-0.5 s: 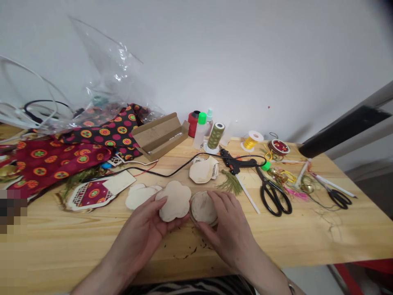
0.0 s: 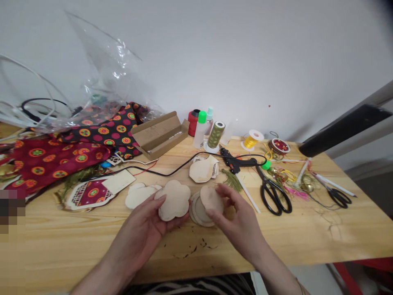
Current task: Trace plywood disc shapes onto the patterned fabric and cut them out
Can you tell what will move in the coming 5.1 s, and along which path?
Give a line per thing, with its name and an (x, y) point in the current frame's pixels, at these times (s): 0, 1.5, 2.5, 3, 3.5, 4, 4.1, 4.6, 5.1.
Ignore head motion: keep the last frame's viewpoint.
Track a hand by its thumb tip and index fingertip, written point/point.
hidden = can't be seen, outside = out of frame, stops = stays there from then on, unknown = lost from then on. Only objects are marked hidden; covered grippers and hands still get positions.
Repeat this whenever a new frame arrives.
flower-shaped plywood piece: (173, 201) (165, 193) (167, 193) (186, 203) (185, 205) (185, 206) hidden hidden hidden
round plywood disc with dark marks: (212, 199) (176, 240) stops
plain round plywood disc: (201, 210) (202, 208) (203, 209) (200, 202) (198, 204) stops
left hand: (170, 197)/(173, 185) (153, 186)/(164, 180) (156, 186)/(166, 179) (176, 188)/(194, 188) (178, 190)/(199, 187) (181, 191)/(199, 186) (185, 194)/(200, 187) (186, 196)/(198, 187) (185, 200)/(196, 189)
right hand: (210, 208)/(218, 186) (204, 223)/(205, 187) (205, 222)/(202, 182) (199, 218)/(211, 171) (195, 220)/(211, 178) (195, 218)/(212, 178) (195, 218)/(213, 179) (193, 218)/(212, 184) (191, 222)/(210, 186)

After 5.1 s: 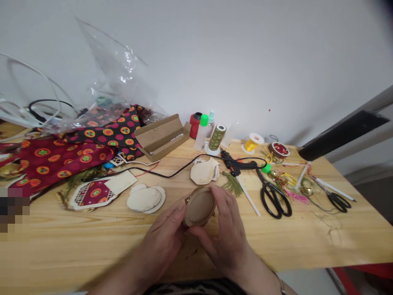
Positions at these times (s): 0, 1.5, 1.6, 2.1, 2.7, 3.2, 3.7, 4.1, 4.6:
flower-shaped plywood piece: hidden (196, 212) (196, 212) (193, 210) (201, 203) (202, 199) (205, 204) (227, 183) (232, 180)
left hand: (186, 202)/(198, 191) (198, 213)/(203, 193) (199, 215)/(202, 192) (205, 217)/(195, 189) (197, 207)/(181, 180) (194, 201)/(201, 195) (198, 208)/(205, 200) (195, 204)/(200, 196) (192, 201)/(197, 197)
right hand: (192, 223)/(212, 188) (191, 237)/(208, 187) (191, 238)/(207, 187) (200, 239)/(201, 191) (211, 202)/(209, 206) (214, 197)/(205, 199) (217, 197)/(217, 193) (241, 183)/(237, 183) (246, 180)/(242, 181)

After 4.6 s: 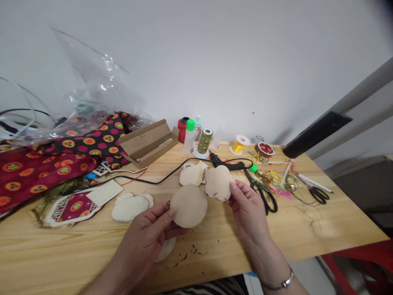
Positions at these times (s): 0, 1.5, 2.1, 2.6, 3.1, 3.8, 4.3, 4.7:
flower-shaped plywood piece: (219, 183) (209, 196) (195, 206) (196, 211) (200, 208) (192, 214) stops
plain round plywood disc: (189, 206) (190, 212) (189, 215) (190, 217) (188, 214) (189, 214) stops
left hand: (180, 207)/(185, 202) (183, 213)/(190, 204) (181, 211)/(190, 203) (182, 213)/(193, 207) (180, 210)/(190, 205) (180, 210)/(191, 207) (180, 209)/(193, 206) (191, 220)/(194, 211)
right hand: (232, 182)/(229, 183) (222, 197)/(224, 194) (208, 228)/(199, 229) (191, 244)/(210, 183) (194, 231)/(209, 186) (190, 238)/(201, 191) (192, 236)/(202, 191) (193, 235)/(204, 193)

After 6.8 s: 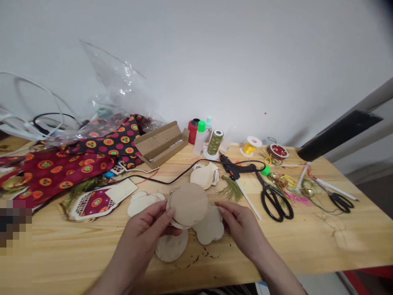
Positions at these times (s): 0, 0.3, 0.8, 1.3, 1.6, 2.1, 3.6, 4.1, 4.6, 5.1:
plain round plywood disc: (189, 204) (204, 223) (219, 202) (208, 209) stops
thin plywood ring: (185, 208) (201, 225) (216, 201) (205, 209) stops
oval plywood piece: (147, 204) (147, 204) (149, 205) (156, 204) (174, 207) (177, 204) (196, 206) (202, 207) (204, 207) (212, 208)
gourd-shaped plywood piece: (147, 202) (147, 202) (151, 205) (157, 202) (177, 202) (181, 199) (195, 200) (193, 201) (192, 204) (187, 200)
left hand: (178, 207)/(183, 201) (194, 225)/(202, 217) (155, 210)/(155, 187) (165, 203)/(163, 184) (172, 200)/(168, 180) (176, 211)/(171, 185) (185, 201)/(196, 201) (194, 208)/(201, 211) (196, 212)/(200, 222) (180, 211)/(182, 217)
right hand: (219, 207)/(209, 208) (214, 215)/(206, 218) (226, 200)/(226, 211) (213, 209)/(207, 202) (218, 203)/(213, 191) (212, 209)/(206, 202) (214, 204)/(218, 182) (195, 223)/(194, 206) (198, 225)/(195, 207) unknown

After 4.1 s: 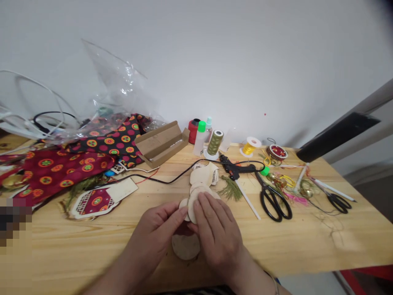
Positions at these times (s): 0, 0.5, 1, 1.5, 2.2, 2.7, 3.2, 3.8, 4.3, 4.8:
round plywood disc with dark marks: (187, 240) (187, 240) (187, 240) (187, 240) (187, 240) (187, 240) (187, 240) (189, 238) (189, 239) (198, 232)
oval plywood piece: (202, 206) (204, 206) (212, 207) (219, 209) (205, 212) (196, 219) (171, 171) (177, 170) stops
gourd-shaped plywood piece: (193, 200) (193, 203) (187, 200) (155, 197) (148, 194) stops
left hand: (194, 207)/(201, 210) (196, 211)/(200, 221) (180, 210)/(182, 216) (137, 204)/(134, 188) (168, 213)/(169, 207) (180, 215)/(178, 215) (167, 168)/(167, 168) (179, 215)/(181, 196) (186, 233)/(180, 225) (192, 224)/(194, 215)

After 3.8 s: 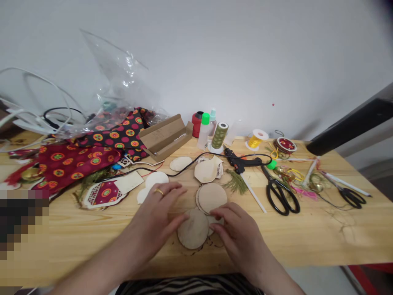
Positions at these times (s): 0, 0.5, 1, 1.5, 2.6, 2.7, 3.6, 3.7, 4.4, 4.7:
round plywood disc with dark marks: (193, 229) (193, 229) (202, 221) (207, 224) (204, 213) (209, 225) (189, 220) (180, 209) (180, 205) (180, 203)
plain round plywood disc: (212, 198) (212, 198) (212, 198) (212, 198) (212, 198) (212, 198) (221, 196) (230, 191) (242, 223) (240, 216)
left hand: (184, 206)/(185, 188) (191, 224)/(185, 216) (196, 215)/(198, 206) (200, 218)/(206, 211) (194, 209)/(200, 199) (200, 220)/(207, 211) (180, 215)/(183, 207) (172, 207)/(174, 198) (173, 204)/(174, 194) (172, 204)/(173, 192)
right hand: (215, 220)/(209, 216) (209, 225)/(202, 215) (213, 206)/(208, 212) (221, 199)/(218, 198) unknown

